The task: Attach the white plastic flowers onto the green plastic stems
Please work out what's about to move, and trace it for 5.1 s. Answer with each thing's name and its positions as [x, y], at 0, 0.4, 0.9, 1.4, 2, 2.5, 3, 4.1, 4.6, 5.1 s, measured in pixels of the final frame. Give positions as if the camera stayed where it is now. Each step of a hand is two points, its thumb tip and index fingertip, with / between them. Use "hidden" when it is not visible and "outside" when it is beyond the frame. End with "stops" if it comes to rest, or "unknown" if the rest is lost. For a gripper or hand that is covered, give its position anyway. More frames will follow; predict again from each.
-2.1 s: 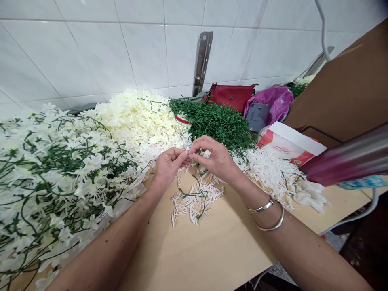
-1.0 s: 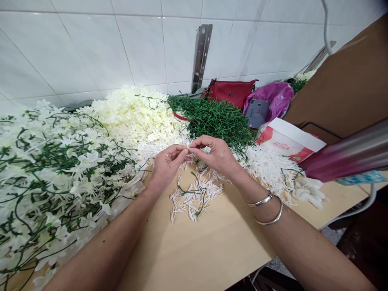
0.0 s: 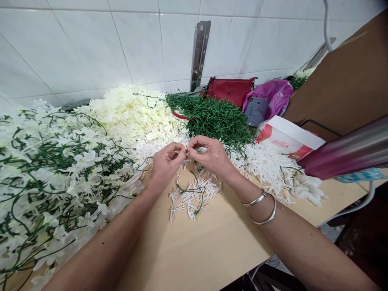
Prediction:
white plastic flower: [186, 150] [187, 148] [183, 148] [197, 139] hidden hidden [182, 147] [187, 148] [190, 143] [220, 122]
left hand: [185, 151]/[186, 153] [184, 151]/[184, 152] [183, 150]/[183, 151] [182, 149]/[181, 149] [174, 144]/[165, 151] [177, 147]/[170, 142] [177, 147]/[171, 144] [189, 150]/[187, 149] [190, 147]/[187, 145] [185, 151]/[188, 148]
right hand: [191, 150]/[190, 153] [192, 147]/[192, 148] [184, 149]/[188, 148] [199, 135]/[201, 139] [189, 150]/[190, 151] [198, 138]/[196, 140] [181, 151]/[187, 148] [187, 147]/[195, 142] [190, 141]/[194, 142] [219, 120]/[223, 125]

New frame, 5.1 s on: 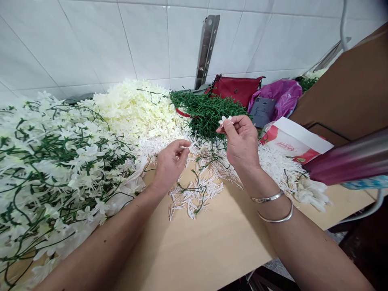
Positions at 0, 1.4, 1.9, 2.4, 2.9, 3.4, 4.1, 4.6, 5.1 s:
white plastic flower: [226, 121] [221, 125] [218, 126] [218, 126] [214, 125] [212, 126] [212, 128] [209, 129] [207, 130]
green plastic stem: hidden hidden hidden [185, 123] [190, 127] [186, 126] [195, 128] [202, 131] [201, 132]
left hand: [188, 150]/[191, 146] [173, 137]/[177, 136] [196, 138]/[195, 133] [192, 125]/[188, 122] [200, 129]/[194, 131] [196, 124]/[200, 123] [197, 122]/[197, 133] [206, 118]/[200, 131] [203, 122]/[199, 132]
right hand: [224, 119]/[228, 124] [220, 123]/[224, 127] [218, 124]/[222, 129] [216, 125]/[221, 129] [213, 124]/[215, 124] [213, 126]/[213, 125] [211, 129]/[211, 129] [210, 130]/[208, 129] [208, 131]/[207, 132]

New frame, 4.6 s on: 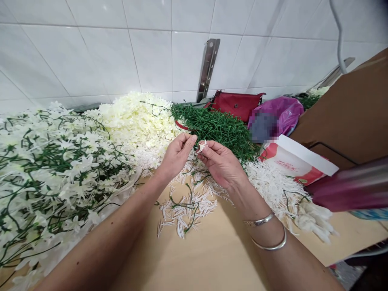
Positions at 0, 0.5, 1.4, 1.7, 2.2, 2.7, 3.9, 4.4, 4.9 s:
white plastic flower: [202, 145] [201, 147] [199, 146] [201, 147] [201, 149] [200, 151] hidden [168, 176] [161, 172]
green plastic stem: [195, 146] [195, 147] [196, 150] [197, 151] [198, 151] [197, 153] [163, 149] [166, 169] [163, 166]
left hand: [199, 135]/[194, 146] [197, 138]/[193, 147] [196, 141]/[194, 150] [194, 142]/[193, 153] [199, 146]/[195, 158] [199, 148]/[195, 159] [174, 150]/[166, 155] [180, 164]/[183, 160] [174, 162]/[169, 162]
right hand: [201, 147]/[202, 145] [200, 148]/[201, 148] [197, 148]/[200, 149] [200, 147]/[202, 149] [200, 148]/[202, 151] [198, 150]/[200, 152] [201, 167]/[199, 167] [183, 165]/[187, 161] [190, 168]/[187, 168]

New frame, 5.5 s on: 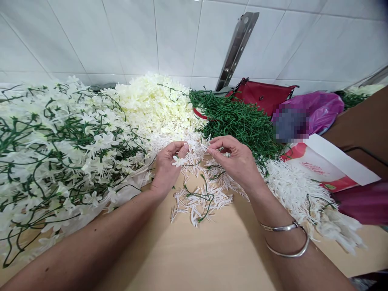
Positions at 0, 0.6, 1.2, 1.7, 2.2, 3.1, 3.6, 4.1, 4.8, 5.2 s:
white plastic flower: [178, 162] [183, 168] [190, 177] [184, 171] [187, 174] [184, 176] [178, 157] [181, 158] [194, 163] [188, 151]
green plastic stem: [176, 154] [180, 160] [187, 166] [184, 162] [185, 166] [181, 165] [180, 158] [179, 152] [188, 158] [182, 151]
white plastic flower: [206, 145] [196, 152] [202, 153] [200, 151] [200, 151] [205, 147] [218, 139] [194, 164] [206, 151] [212, 150]
left hand: [191, 146]/[189, 148] [193, 150]/[195, 150] [199, 155]/[202, 153] [201, 154]/[197, 153] [199, 154]/[197, 155] [199, 151]/[199, 150] [187, 140]/[193, 140] [192, 143]/[198, 141] [197, 156]/[198, 157] [204, 151]/[196, 155]
right hand: [209, 150]/[210, 154] [197, 158]/[201, 161] [198, 159]/[206, 164] [196, 155]/[203, 151] [198, 152]/[202, 153] [208, 148]/[205, 152] [213, 140]/[214, 142] [189, 164]/[197, 167] [204, 152]/[210, 155] [213, 151]/[214, 154]

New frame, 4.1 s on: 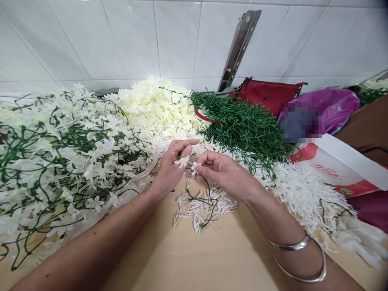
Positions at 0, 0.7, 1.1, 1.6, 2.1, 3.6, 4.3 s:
white plastic flower: [182, 162] [196, 167] [189, 154] [188, 156] [179, 153] [186, 159] [180, 156]
green plastic stem: [180, 155] [189, 161] [183, 155] [196, 154] [180, 160] [185, 165] [180, 162]
white plastic flower: [195, 168] [208, 155] [214, 153] [209, 154] [202, 157] [204, 158] [203, 155]
left hand: [193, 147]/[199, 144] [199, 160]/[200, 160] [205, 155]/[198, 159] [205, 157]/[198, 164] [200, 157]/[199, 165] [202, 158]/[198, 173] [200, 155]/[199, 171]
right hand: [190, 169]/[199, 171] [206, 156]/[212, 158] [214, 155]/[216, 157] [208, 158]/[212, 162] [199, 160]/[205, 163] [203, 163]/[208, 167] [202, 159]/[205, 161]

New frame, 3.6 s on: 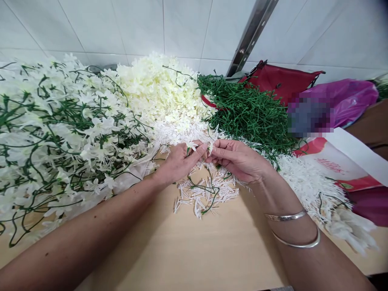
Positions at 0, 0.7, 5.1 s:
left hand: [207, 145]/[202, 161] [206, 142]/[204, 159] outside/[337, 269]
right hand: [210, 150]/[213, 155] [208, 146]/[210, 148] [208, 131]/[207, 132]

